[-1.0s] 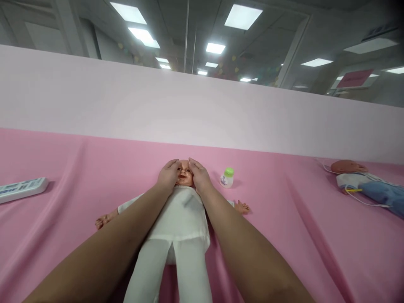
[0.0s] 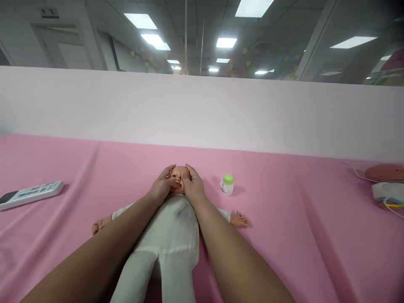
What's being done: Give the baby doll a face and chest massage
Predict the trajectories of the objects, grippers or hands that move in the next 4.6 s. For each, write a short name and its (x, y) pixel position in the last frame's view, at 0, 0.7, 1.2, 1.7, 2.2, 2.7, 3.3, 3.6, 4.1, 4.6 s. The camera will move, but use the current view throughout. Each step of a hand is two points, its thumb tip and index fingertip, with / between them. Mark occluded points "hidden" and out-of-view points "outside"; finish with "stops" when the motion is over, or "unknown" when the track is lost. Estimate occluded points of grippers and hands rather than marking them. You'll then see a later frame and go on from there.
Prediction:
left hand: (177, 185)/(176, 166) (176, 178)/(177, 166) (177, 170)/(177, 167) (174, 171)/(177, 167) (178, 173)/(177, 168) (172, 171)/(176, 167) (177, 173)/(176, 168) (172, 172)/(174, 167) (178, 175)/(174, 169) (171, 172)/(174, 170)

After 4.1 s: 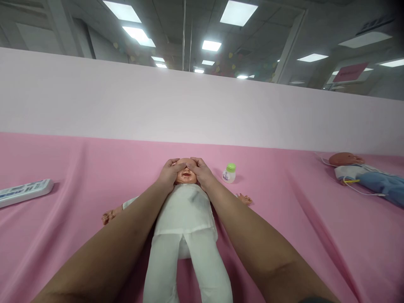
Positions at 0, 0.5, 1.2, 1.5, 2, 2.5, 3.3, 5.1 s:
baby doll in white outfit: (184, 221) (185, 220) (185, 220) (186, 220) (185, 220) (186, 220) (186, 220) (187, 210)
left hand: (186, 164)/(180, 160) (178, 162)/(180, 160) (184, 160)/(181, 161) (179, 161)/(180, 160) (187, 163)/(182, 160) (180, 164)/(181, 160) (178, 162)/(182, 161) (186, 164)/(184, 161)

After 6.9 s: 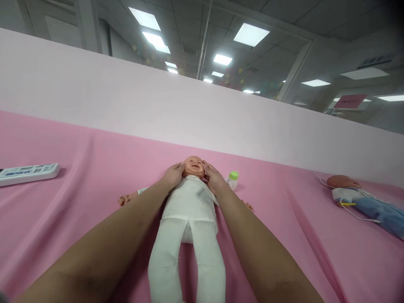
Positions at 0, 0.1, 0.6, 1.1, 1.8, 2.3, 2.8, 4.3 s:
right hand: (203, 164)/(202, 160) (202, 165)/(202, 160) (198, 171)/(203, 161) (200, 167)/(203, 160) (202, 163)/(203, 160) (197, 171)/(204, 160) (203, 164)/(203, 160) (202, 165)/(203, 160)

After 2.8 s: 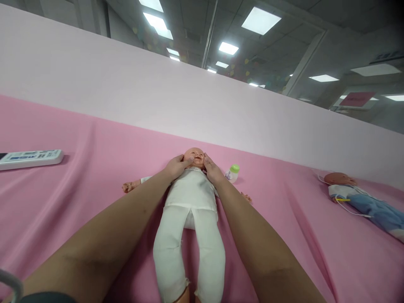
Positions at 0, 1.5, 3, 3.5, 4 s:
right hand: (205, 156)/(204, 152) (203, 157)/(205, 153) (199, 162)/(205, 153) (196, 165)/(206, 153) unknown

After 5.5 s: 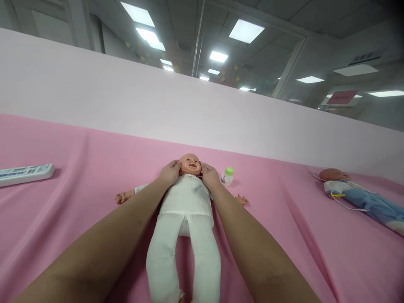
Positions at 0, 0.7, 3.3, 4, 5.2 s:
left hand: (181, 161)/(182, 163) (181, 157)/(179, 151) (171, 165)/(193, 168) (173, 164)/(189, 166) (192, 172)/(199, 173)
right hand: (201, 162)/(195, 165) (235, 168)/(233, 159) (163, 206)/(172, 174) (166, 210)/(175, 173) (190, 186)/(186, 173)

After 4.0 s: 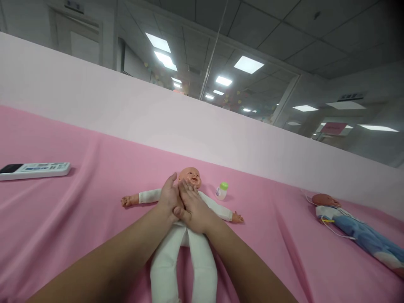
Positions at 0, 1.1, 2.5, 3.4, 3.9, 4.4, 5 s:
left hand: (178, 174)/(192, 177) (193, 183)/(199, 185) (190, 206)/(194, 194) (185, 196)/(184, 188) (195, 222)/(207, 216) (191, 205)/(196, 195) (182, 194)/(185, 188)
right hand: (170, 213)/(179, 182) (191, 194)/(188, 183) (199, 208)/(198, 194) (196, 206)/(198, 193) (201, 203)/(199, 200) (200, 205)/(199, 198) (194, 218)/(185, 210)

